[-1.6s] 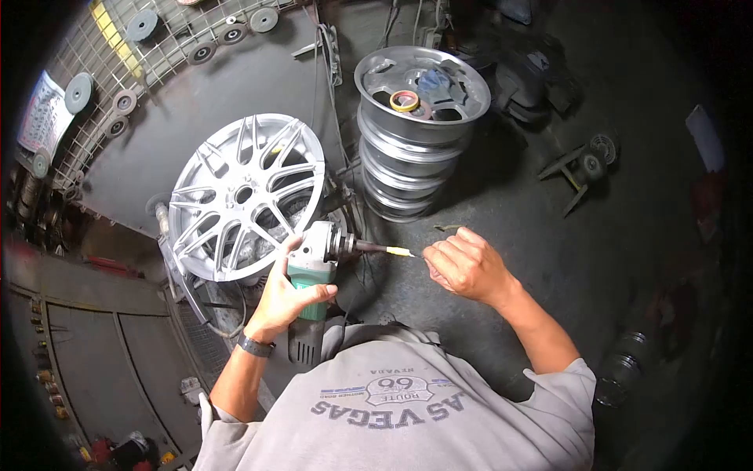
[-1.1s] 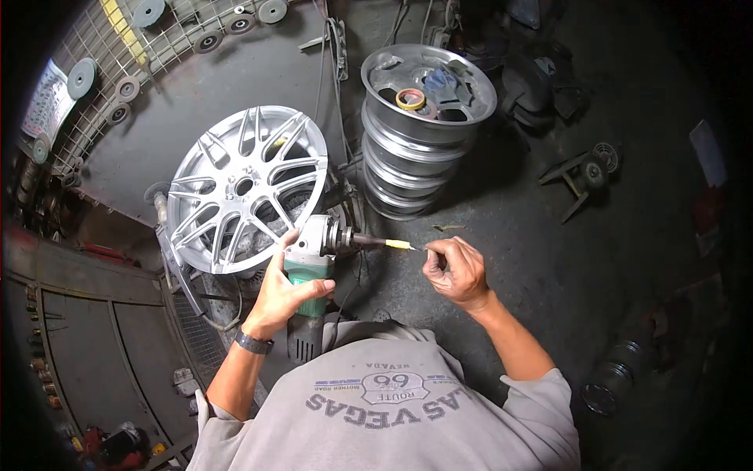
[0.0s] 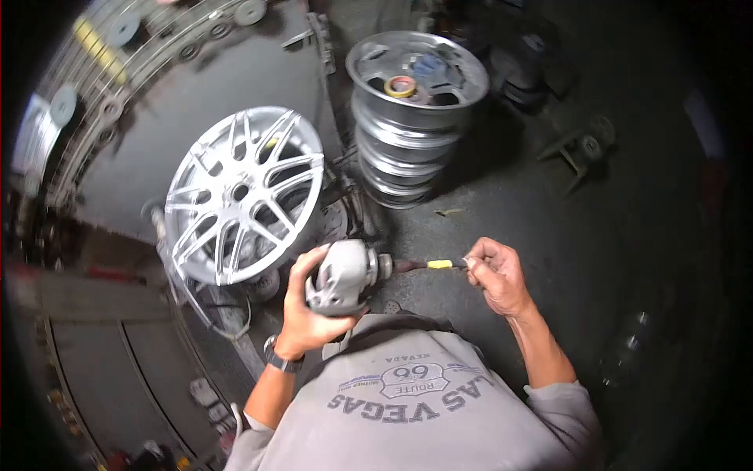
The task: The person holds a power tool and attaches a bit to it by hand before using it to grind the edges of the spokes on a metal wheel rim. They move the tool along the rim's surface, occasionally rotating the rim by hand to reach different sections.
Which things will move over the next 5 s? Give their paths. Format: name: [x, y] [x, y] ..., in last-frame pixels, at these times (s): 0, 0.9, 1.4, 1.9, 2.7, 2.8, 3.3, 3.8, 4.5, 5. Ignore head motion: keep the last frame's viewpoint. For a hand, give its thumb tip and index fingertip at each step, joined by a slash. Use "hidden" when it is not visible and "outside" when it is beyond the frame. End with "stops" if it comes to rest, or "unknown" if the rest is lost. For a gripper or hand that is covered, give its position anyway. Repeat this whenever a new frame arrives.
green and grey angle grinder with sanding bit: [339, 280] [310, 292] [323, 298] [301, 260] [291, 263] [294, 268] [281, 258] [427, 244] [472, 267] [370, 297]
left hand: [361, 313]/[326, 251] [337, 318]/[282, 258] [371, 306]/[284, 269] [326, 280]/[317, 255] [323, 296]/[270, 236] [328, 299]/[268, 237] [322, 270]/[244, 240] [408, 333]/[358, 255] [430, 331]/[413, 292] [338, 322]/[352, 276]
right hand: [469, 262]/[469, 267] [481, 286]/[480, 297] [493, 244]/[492, 251] [505, 226]/[520, 209] [465, 241]/[452, 233] [468, 245]/[458, 241] [493, 213]/[498, 215] [393, 296]/[394, 248] [484, 293]/[449, 250] [346, 330]/[381, 270]

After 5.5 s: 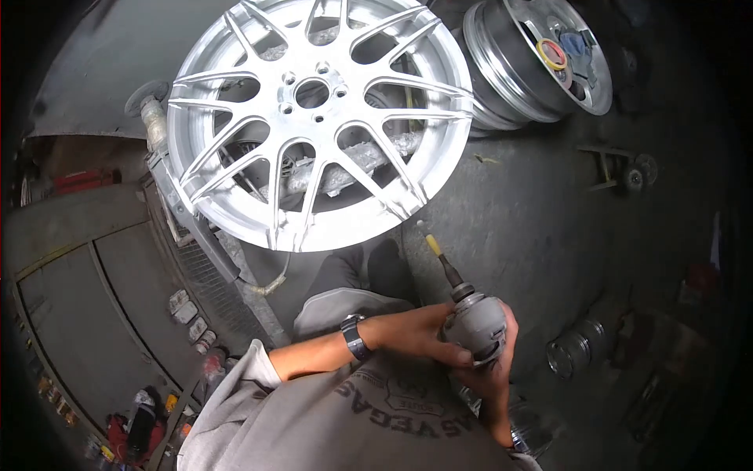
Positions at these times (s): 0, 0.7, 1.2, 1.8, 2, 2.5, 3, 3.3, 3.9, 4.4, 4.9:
green and grey angle grinder with sanding bit: [476, 331] [493, 303] [532, 306] [582, 284] [584, 270] [587, 223] [616, 169] [614, 160] [561, 191] [531, 161] [514, 134]
silver multi-spoke wheel rim: [312, 94] [312, 94] [312, 94] [312, 94] [312, 94] [313, 99] [304, 103] [301, 106] [319, 82] stops
left hand: [462, 366]/[481, 325] [479, 349]/[495, 328] [371, 247]/[371, 236] [133, 129]/[148, 125] [156, 94]/[170, 96] [201, 67]/[181, 83] [196, 87]/[175, 110] [194, 89]/[172, 115] [460, 153]/[462, 146] [526, 156]/[549, 179] [500, 105]/[539, 152]
right hand: [441, 363]/[498, 302] [486, 362]/[505, 270] [517, 356]/[548, 275] [586, 318]/[602, 262] [590, 306]/[607, 250] [578, 239]/[603, 214] [621, 189]/[628, 162] [625, 191]/[611, 151] [552, 218]/[565, 169] [516, 184]/[559, 168] [492, 145]/[545, 140]

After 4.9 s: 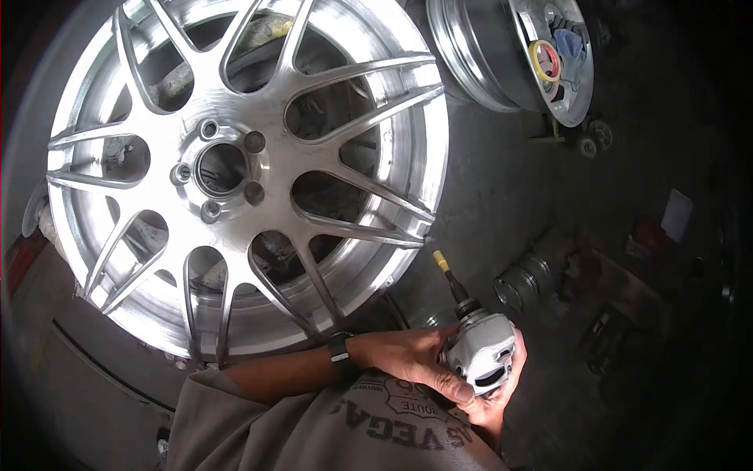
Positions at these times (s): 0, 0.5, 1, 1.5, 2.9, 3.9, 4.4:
green and grey angle grinder with sanding bit: [480, 352] [475, 348] [468, 340] [474, 338] [496, 331] stops
left hand: [468, 400]/[495, 358] [461, 398]/[484, 366] [460, 393]/[486, 356] [465, 391]/[491, 353] [491, 377]/[505, 340] [499, 378]/[515, 338] [494, 377]/[513, 336]
right hand: [451, 404]/[511, 322] [449, 403]/[505, 321] [449, 402]/[500, 312] [458, 404]/[502, 308] [491, 401]/[522, 301] [497, 392]/[522, 304] [493, 388]/[522, 304]

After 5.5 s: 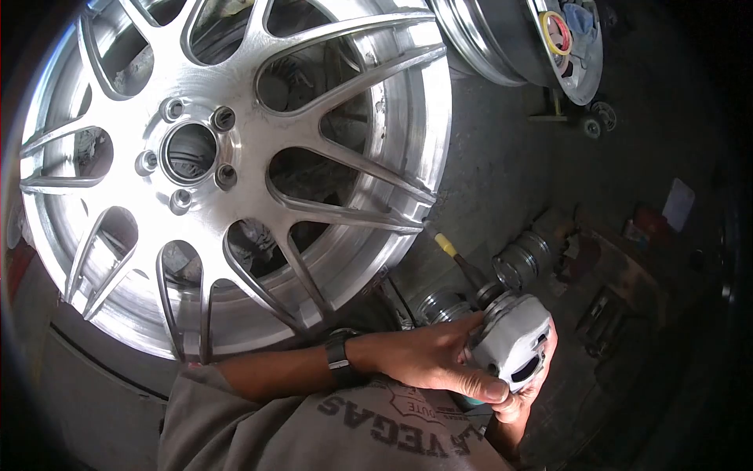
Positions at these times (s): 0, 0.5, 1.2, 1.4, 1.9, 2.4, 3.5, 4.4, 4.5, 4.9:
green and grey angle grinder with sanding bit: [509, 341] [481, 342] [512, 337] [510, 335] [513, 303] [550, 262] [490, 268] [479, 244] [481, 240] [475, 244]
left hand: [496, 400]/[526, 340] [468, 412]/[501, 339] [506, 389]/[522, 334] [511, 386]/[515, 326] [523, 351]/[507, 290] [566, 320]/[543, 250] [511, 292]/[487, 260] [500, 262]/[472, 242] [502, 260]/[474, 239] [496, 261]/[465, 243]
right hand: [497, 409]/[536, 306] [469, 423]/[516, 298] [502, 389]/[536, 303] [504, 383]/[533, 299] [497, 327]/[520, 269] [566, 267]/[546, 218] [499, 284]/[480, 271] [488, 257]/[470, 246] stops

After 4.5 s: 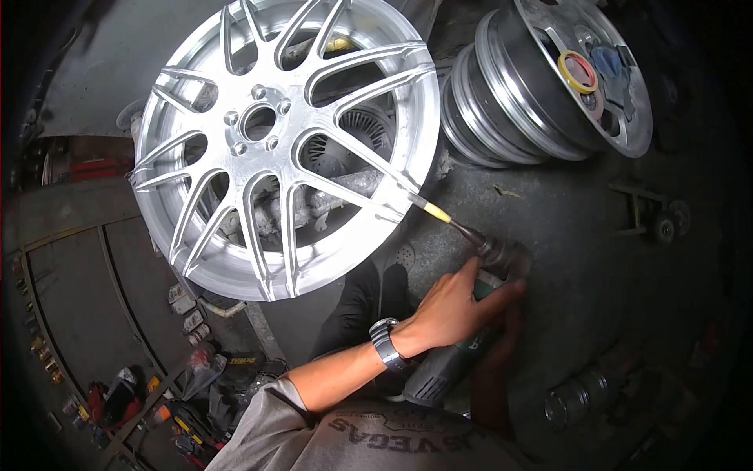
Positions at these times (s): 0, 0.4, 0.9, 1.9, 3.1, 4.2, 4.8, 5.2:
left hand: [510, 291]/[484, 274] [505, 298]/[475, 281] [510, 287]/[470, 276] [515, 297]/[481, 276] [510, 291]/[470, 281] stops

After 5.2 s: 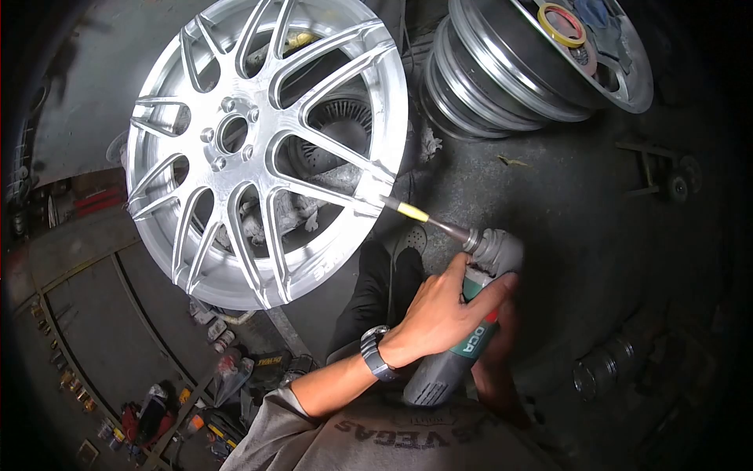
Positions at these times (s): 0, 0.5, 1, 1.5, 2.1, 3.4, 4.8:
left hand: [506, 283]/[472, 267] [505, 285]/[470, 267] [509, 279]/[475, 265] [508, 269]/[476, 257] [510, 276]/[473, 273] [510, 274]/[474, 264] [506, 277]/[485, 261]
right hand: [507, 298]/[481, 269] [507, 297]/[485, 274] [505, 295]/[481, 279] [506, 282]/[482, 260] [505, 285]/[481, 262] [508, 285]/[475, 261] [502, 311]/[486, 273]

